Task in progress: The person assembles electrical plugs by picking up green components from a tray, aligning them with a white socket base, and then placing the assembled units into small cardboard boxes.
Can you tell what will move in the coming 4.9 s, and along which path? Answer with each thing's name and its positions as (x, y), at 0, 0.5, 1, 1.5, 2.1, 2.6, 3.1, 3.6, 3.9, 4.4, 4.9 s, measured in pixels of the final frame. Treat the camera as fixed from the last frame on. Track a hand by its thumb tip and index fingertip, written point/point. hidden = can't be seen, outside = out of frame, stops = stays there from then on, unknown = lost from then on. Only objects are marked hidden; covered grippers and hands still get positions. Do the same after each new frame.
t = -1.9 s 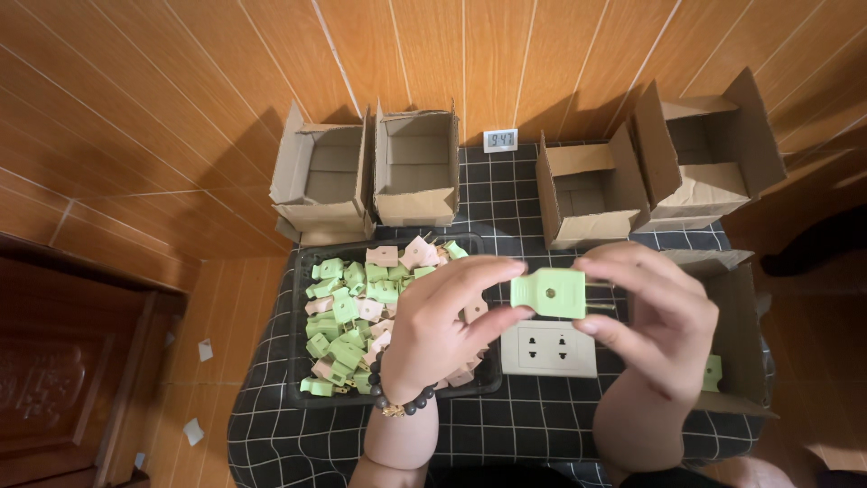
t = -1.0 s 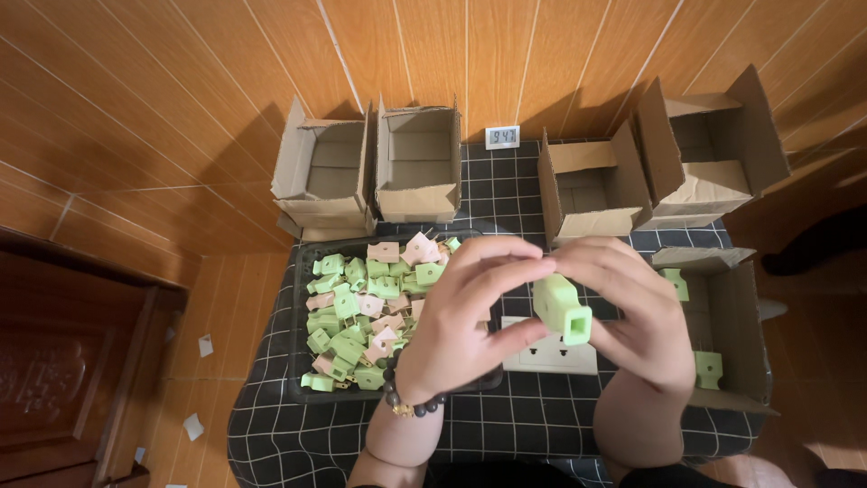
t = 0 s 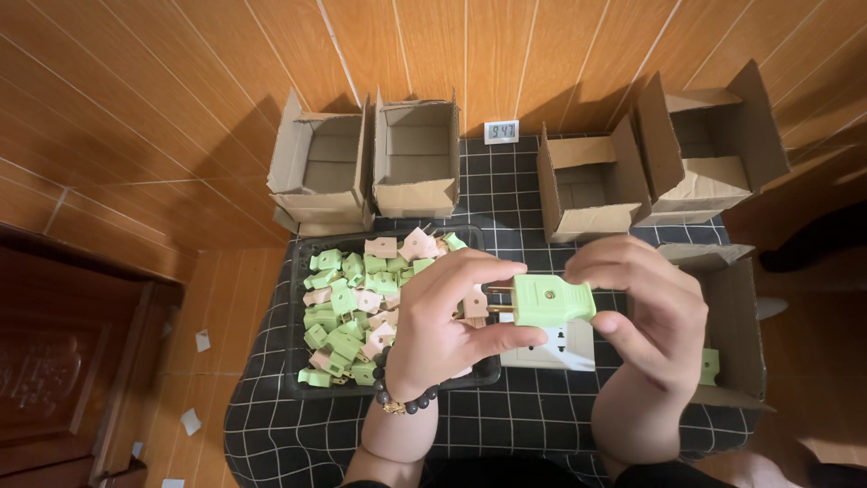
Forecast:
green two-pin plug: (550, 298) (550, 285) (558, 291) (562, 294) (549, 283) (550, 273) (558, 265) (561, 265) (584, 310) (509, 387) (569, 327)
left hand: (543, 340)/(517, 271) (536, 303)/(524, 265) (544, 289)/(557, 253) (544, 324)/(529, 266) (533, 286)/(533, 249) (533, 300)/(522, 255) (538, 286)/(530, 242) (534, 280)/(538, 256) (586, 325)/(588, 297) (533, 443)/(527, 353) (571, 342)/(568, 312)
right hand: (599, 319)/(573, 287) (585, 298)/(578, 255) (557, 333)/(572, 293) (606, 312)/(593, 281) (566, 318)/(578, 282) (574, 274)/(565, 237) (592, 268)/(583, 238) (586, 270)/(582, 241) (571, 287)/(544, 284) (589, 345)/(572, 335) (550, 354)/(586, 306)

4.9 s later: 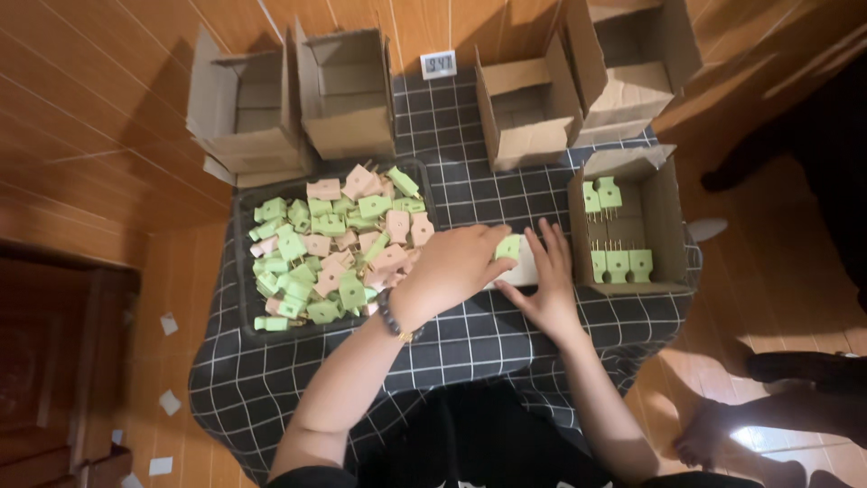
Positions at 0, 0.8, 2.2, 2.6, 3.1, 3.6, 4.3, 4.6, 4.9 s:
green two-pin plug: (508, 249) (512, 247) (480, 250) (484, 253) (475, 252) (483, 254) (481, 252) (488, 258) (473, 294)
left hand: (509, 261)/(507, 236) (525, 266)/(511, 246) (469, 259)/(483, 257) (497, 277)/(499, 250) (485, 281)/(509, 235) (490, 296)/(511, 242) (486, 253)/(482, 250) (500, 278)/(489, 246) (474, 308)/(477, 277)
right hand: (498, 282)/(528, 231) (502, 287)/(523, 225) (493, 280)/(514, 224) (496, 278)/(516, 222) (495, 280)/(515, 224) (494, 279)/(515, 223) (496, 283)/(518, 225) (501, 286)/(525, 227) (483, 325)/(483, 279)

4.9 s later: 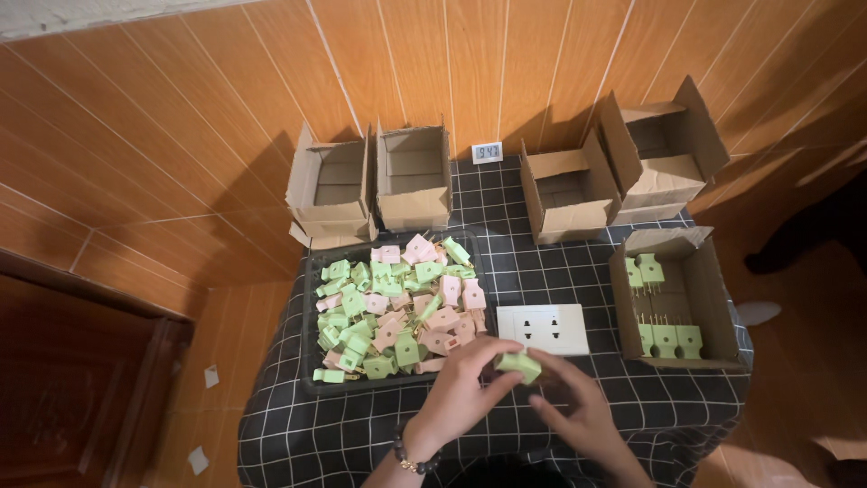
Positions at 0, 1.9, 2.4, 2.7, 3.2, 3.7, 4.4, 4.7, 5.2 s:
green two-pin plug: (519, 366) (727, 334) (738, 263) (701, 260) (673, 263) (674, 264) (672, 264) (662, 272) (662, 272)
left hand: (521, 380)/(524, 350) (567, 452)/(564, 448) (559, 440)/(562, 441) (560, 436)/(562, 437) (561, 436)/(560, 435) (562, 438)/(560, 437) (561, 439)/(561, 438) (556, 448)/(559, 444) (396, 294)/(372, 283)
right hand: (528, 399)/(527, 352) (746, 317)/(752, 329) (731, 263)/(747, 242) (693, 273)/(693, 254) (692, 273)/(679, 267) (692, 275)/(681, 260) (696, 290)/(679, 285) (663, 304)/(676, 274) (659, 348)/(663, 337)

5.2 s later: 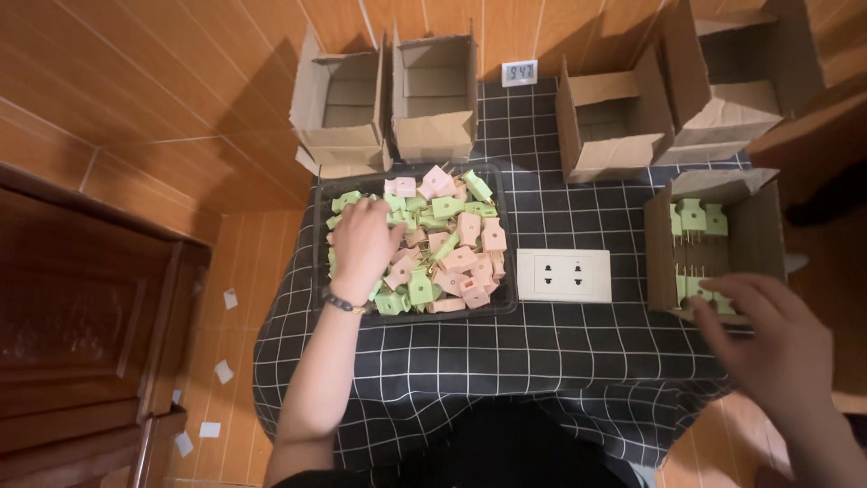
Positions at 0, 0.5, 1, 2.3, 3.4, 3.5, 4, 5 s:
green two-pin plug: (393, 217) (392, 221) (580, 294) (553, 193) (538, 196) (529, 196) (550, 187) (529, 180)
left hand: (412, 229)/(386, 217) (402, 232)/(389, 213) (546, 302)/(548, 278) (530, 217)/(520, 176) (521, 199)/(520, 166) (525, 192)/(525, 166) (530, 217)/(516, 175) (530, 193)/(522, 153)
right hand: (695, 301)/(703, 289) (635, 279)/(640, 272) (602, 298)/(596, 253) (574, 222)/(569, 174) (547, 228)/(548, 191) (536, 230)/(533, 200) (581, 209)/(568, 176) (553, 209)/(554, 143)

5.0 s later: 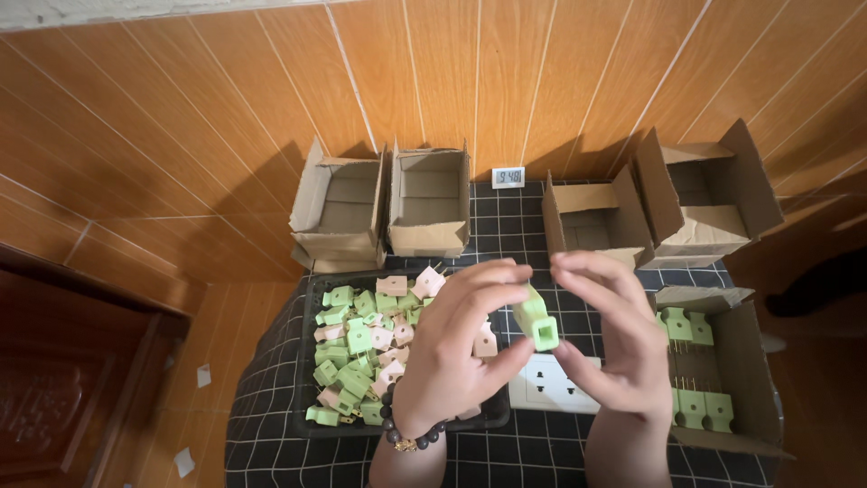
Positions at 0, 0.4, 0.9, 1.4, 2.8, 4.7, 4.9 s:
green two-pin plug: (535, 319) (543, 318) (545, 313) (538, 322) (560, 315) (526, 370) (544, 367)
left hand: (537, 333)/(529, 295) (536, 346)/(516, 288) (531, 327)/(523, 292) (551, 358)/(533, 311) (536, 332)/(526, 294) (560, 399)/(550, 341) (570, 395)/(552, 345)
right hand: (558, 342)/(558, 280) (573, 338)/(570, 295) (571, 336)/(575, 301) (551, 313)/(537, 273) (585, 342)/(592, 304) unknown

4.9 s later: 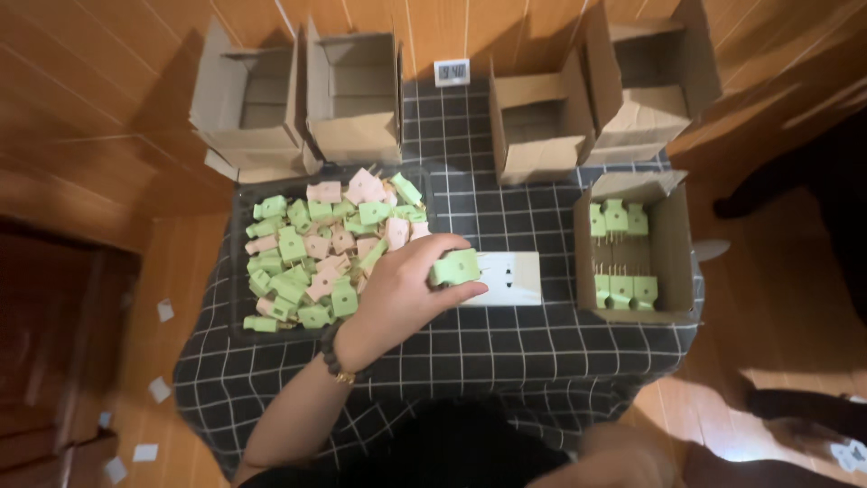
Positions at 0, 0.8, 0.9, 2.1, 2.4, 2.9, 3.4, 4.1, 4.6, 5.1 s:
green two-pin plug: (457, 267) (470, 283) (471, 282) (499, 280) (502, 278) (509, 283) (498, 278) (497, 283) (468, 326) (454, 355)
left hand: (480, 291)/(467, 245) (486, 303)/(471, 284) (487, 308)/(473, 288) (497, 290)/(500, 286) (503, 284)/(507, 266) (504, 290)/(511, 271) (501, 286)/(503, 283) (499, 284)/(499, 281) (482, 350)/(478, 306) (464, 379)/(456, 338)
right hand: (515, 448)/(504, 441) (486, 313)/(527, 255) (488, 311)/(527, 255) (493, 313)/(523, 257) (494, 315)/(523, 257) (492, 311)/(520, 256) (491, 312)/(520, 257) (490, 316)/(518, 258) (493, 343)/(525, 286) (459, 383)/(469, 348)

